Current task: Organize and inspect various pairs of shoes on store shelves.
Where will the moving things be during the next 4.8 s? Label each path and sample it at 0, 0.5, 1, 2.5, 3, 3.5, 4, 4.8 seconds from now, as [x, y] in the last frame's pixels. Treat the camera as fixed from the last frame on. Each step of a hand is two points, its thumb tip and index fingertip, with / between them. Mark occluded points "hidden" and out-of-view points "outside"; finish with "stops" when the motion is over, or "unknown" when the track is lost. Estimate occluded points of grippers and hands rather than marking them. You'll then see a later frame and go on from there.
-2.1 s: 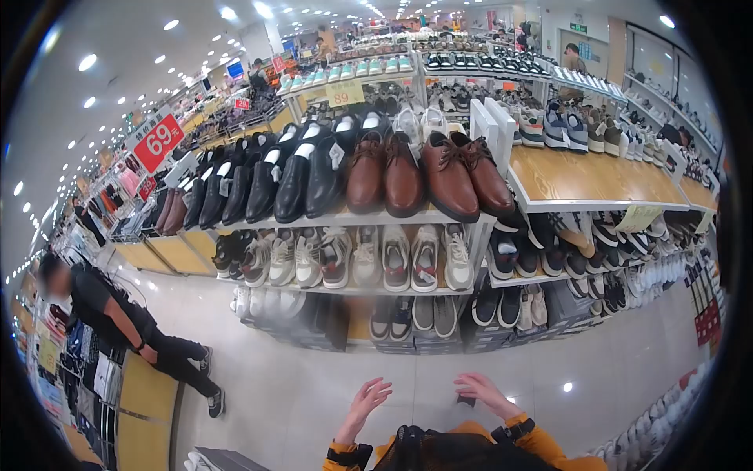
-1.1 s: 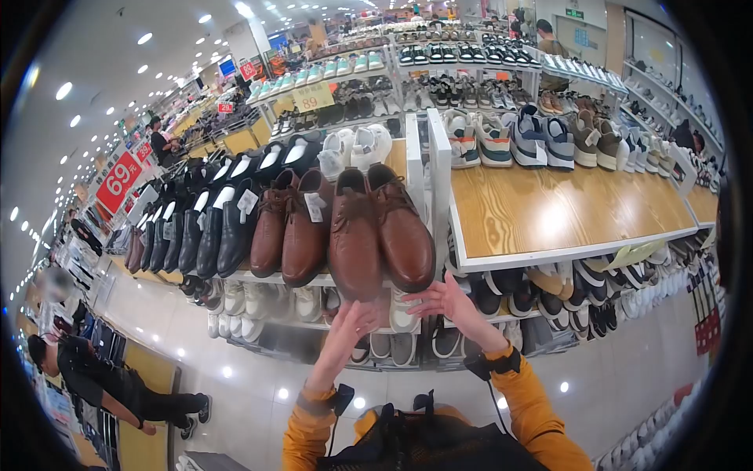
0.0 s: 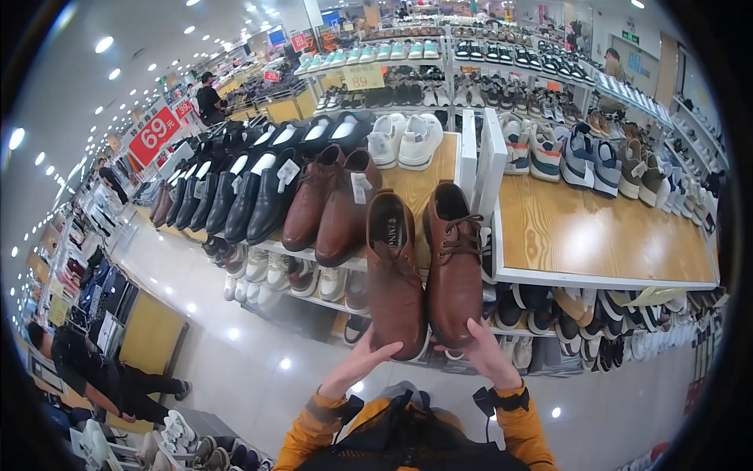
brown lace-up leather shoe: [395, 277] [383, 315] [309, 386] [388, 297] [386, 293] [379, 284] stops
brown lace-up leather shoe: [454, 265] [446, 297] [338, 390] [420, 302] [420, 299] [413, 288] stops
left hand: [399, 343]/[387, 318] [381, 388]/[378, 356] [295, 431]/[303, 407] [384, 305]/[391, 296] [384, 286]/[391, 286] [340, 320]/[352, 321] [287, 328]/[296, 316] [278, 256]/[275, 231]
right hand: [470, 318]/[452, 309] [432, 367]/[446, 329] [333, 437]/[352, 410] [420, 305]/[424, 295] [434, 291]/[436, 288] [424, 329]/[415, 334] [349, 348]/[356, 342] [324, 272]/[315, 236]

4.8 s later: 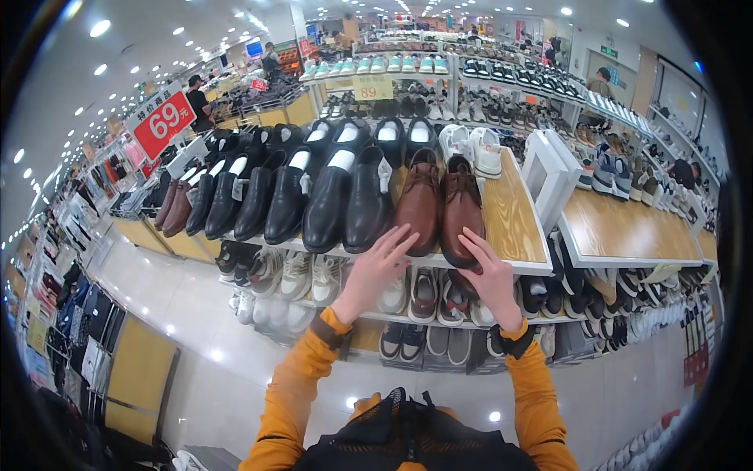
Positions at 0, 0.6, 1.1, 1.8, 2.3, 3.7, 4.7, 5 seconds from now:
brown lace-up leather shoe: [418, 203] [418, 237] [417, 240] [410, 310] [378, 345] [399, 290] [399, 281] [399, 281]
brown lace-up leather shoe with tag: [461, 212] [468, 245] [468, 247] [459, 315] [424, 348] [433, 299] [435, 289] [435, 289]
left hand: [409, 263]/[416, 233] [410, 300]/[423, 272] [414, 290]/[412, 274] [396, 378]/[395, 340] [376, 391]/[374, 371] [400, 279]/[392, 279] [402, 286]/[407, 290] [399, 296]/[403, 300]
right hand: [462, 274]/[464, 237] [474, 314]/[478, 280] [503, 289]/[482, 281] [449, 374]/[460, 338] [427, 388]/[430, 360] [440, 291]/[446, 291] [444, 315]/[449, 306] [443, 321]/[447, 314]

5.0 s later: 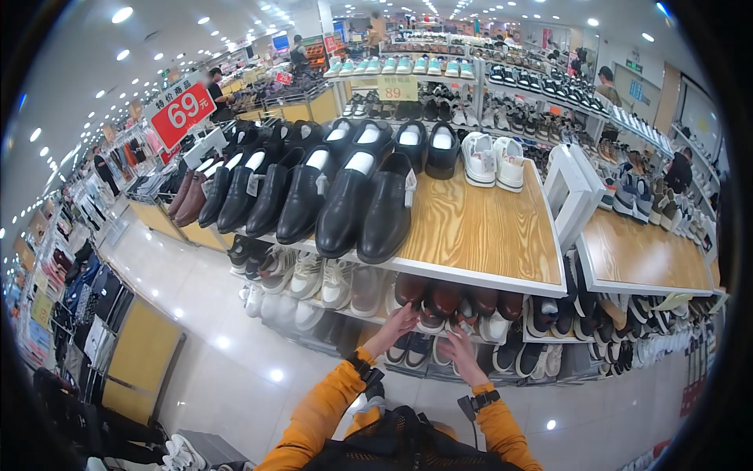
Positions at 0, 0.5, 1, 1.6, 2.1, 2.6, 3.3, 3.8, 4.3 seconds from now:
black slip-on shoe with white stuffing: [346, 205] [346, 205] [346, 205] [344, 201] [339, 207] [337, 234] [341, 285] [355, 360] [328, 312]
black slip-on shoe with tag: [387, 208] [387, 208] [387, 208] [384, 208] [384, 210] [384, 239] [395, 297] [395, 354] [360, 313]
left hand: [409, 305]/[413, 308] [373, 357]/[376, 357] [357, 333]/[352, 321] [335, 258]/[340, 231] [316, 258]/[324, 231] [323, 300]/[299, 261] [342, 342]/[336, 314] [350, 401]/[350, 382] [325, 343]/[328, 328]
right hand: [451, 334]/[455, 327] [452, 358]/[450, 354] [438, 356]/[437, 352] [368, 268]/[373, 237] [376, 266]/[370, 234] [386, 311]/[404, 293] [385, 344]/[386, 323] [398, 393]/[394, 385] [361, 341]/[360, 331]

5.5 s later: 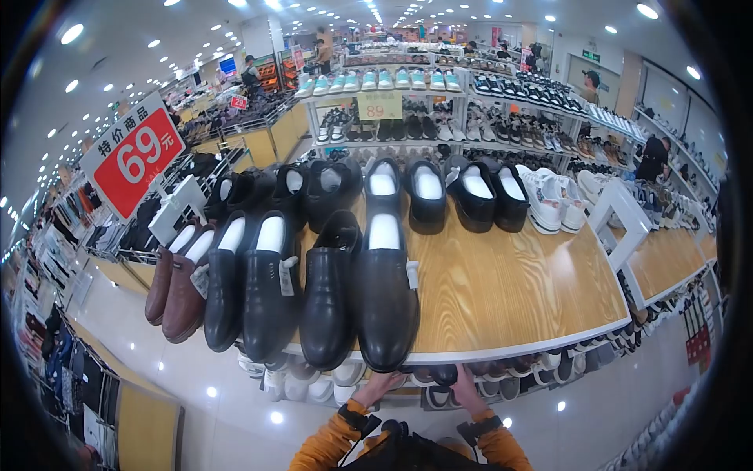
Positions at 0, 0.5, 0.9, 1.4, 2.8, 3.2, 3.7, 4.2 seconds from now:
black slip-on shoe: [329, 291] [329, 291] [329, 291] [329, 291] [319, 328] [329, 334] [327, 337] [345, 397]
black slip-on shoe with stuffing and tag: [387, 292] [387, 292] [387, 292] [387, 292] [388, 327] [395, 327] [395, 330] [422, 414]
left hand: [398, 365]/[406, 359] [396, 387]/[401, 386] [412, 424]/[415, 419] [409, 446]/[415, 434] [322, 396]/[326, 377] [340, 416]/[311, 380] [332, 404]/[333, 375] [349, 467]/[345, 432]
right hand: [452, 365]/[450, 360] [454, 375]/[447, 380] [470, 421]/[463, 419] [477, 448]/[472, 445] [401, 397]/[394, 378] [410, 414]/[419, 386] [408, 375]/[386, 369] [412, 468]/[411, 441]

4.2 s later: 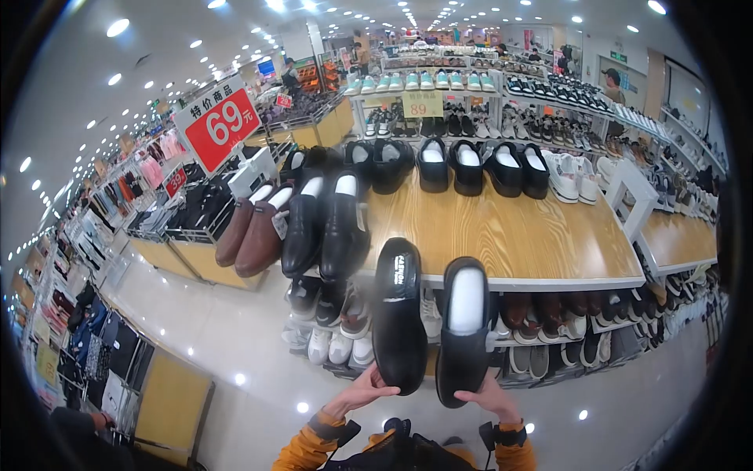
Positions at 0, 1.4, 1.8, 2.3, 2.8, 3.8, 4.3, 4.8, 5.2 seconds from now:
black slip-on shoe: [399, 316] [373, 319] [378, 320] [383, 327] [386, 322] [377, 301] stops
black slip-on shoe with stuffing and tag: [464, 332] [411, 322] [404, 318] [412, 327] [409, 316] [407, 305] stops
black loafer with stuffing and tag: [344, 228] [344, 228] [344, 228] [344, 228] [344, 228] [344, 228] [344, 228] [338, 226] [334, 243]
left hand: [394, 390]/[393, 358] [371, 342]/[371, 332] [370, 321]/[372, 317] [371, 325]/[374, 323] [376, 324]/[380, 316] [391, 378]/[387, 364] [299, 331]/[294, 317] [281, 279]/[276, 254] [277, 285]/[278, 260]
right hand: [451, 390]/[451, 368] [409, 335]/[406, 335] [405, 313]/[409, 314] [415, 323]/[421, 315] [418, 311]/[421, 310] [434, 382]/[430, 384] [349, 346]/[359, 316] [324, 284]/[318, 255] [324, 296]/[312, 265]

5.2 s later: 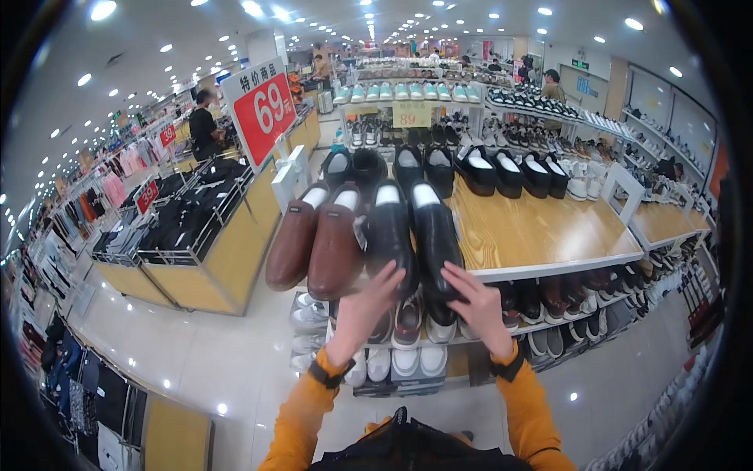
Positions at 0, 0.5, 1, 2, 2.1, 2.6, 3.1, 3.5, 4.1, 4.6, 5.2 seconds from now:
black loafer with white stuffing: [389, 244] [391, 267] [393, 274] [408, 388] [399, 372] [376, 322] [378, 322] [379, 316] [379, 316] hidden hidden
black loafer with stuffing and tag: [438, 250] [445, 264] [447, 269] [447, 368] [438, 355] [416, 318] [406, 321] [411, 314] [411, 314] hidden hidden
left hand: [386, 306]/[401, 274] [388, 331]/[365, 301] [401, 329]/[384, 303] [418, 428]/[401, 408] [407, 413]/[393, 393] [374, 329]/[367, 314] [376, 312]/[370, 304] [373, 315]/[362, 309] [449, 402]/[449, 399] [543, 410]/[540, 395] [624, 355]/[623, 347]
right hand: [453, 305]/[448, 273] [462, 318]/[456, 299] [460, 320]/[458, 300] [470, 405]/[463, 383] [459, 392]/[453, 371] [420, 320]/[422, 311] [414, 308]/[414, 305] [424, 313]/[421, 315] [501, 390]/[494, 393] [577, 410]/[567, 414] [645, 372]/[638, 378]

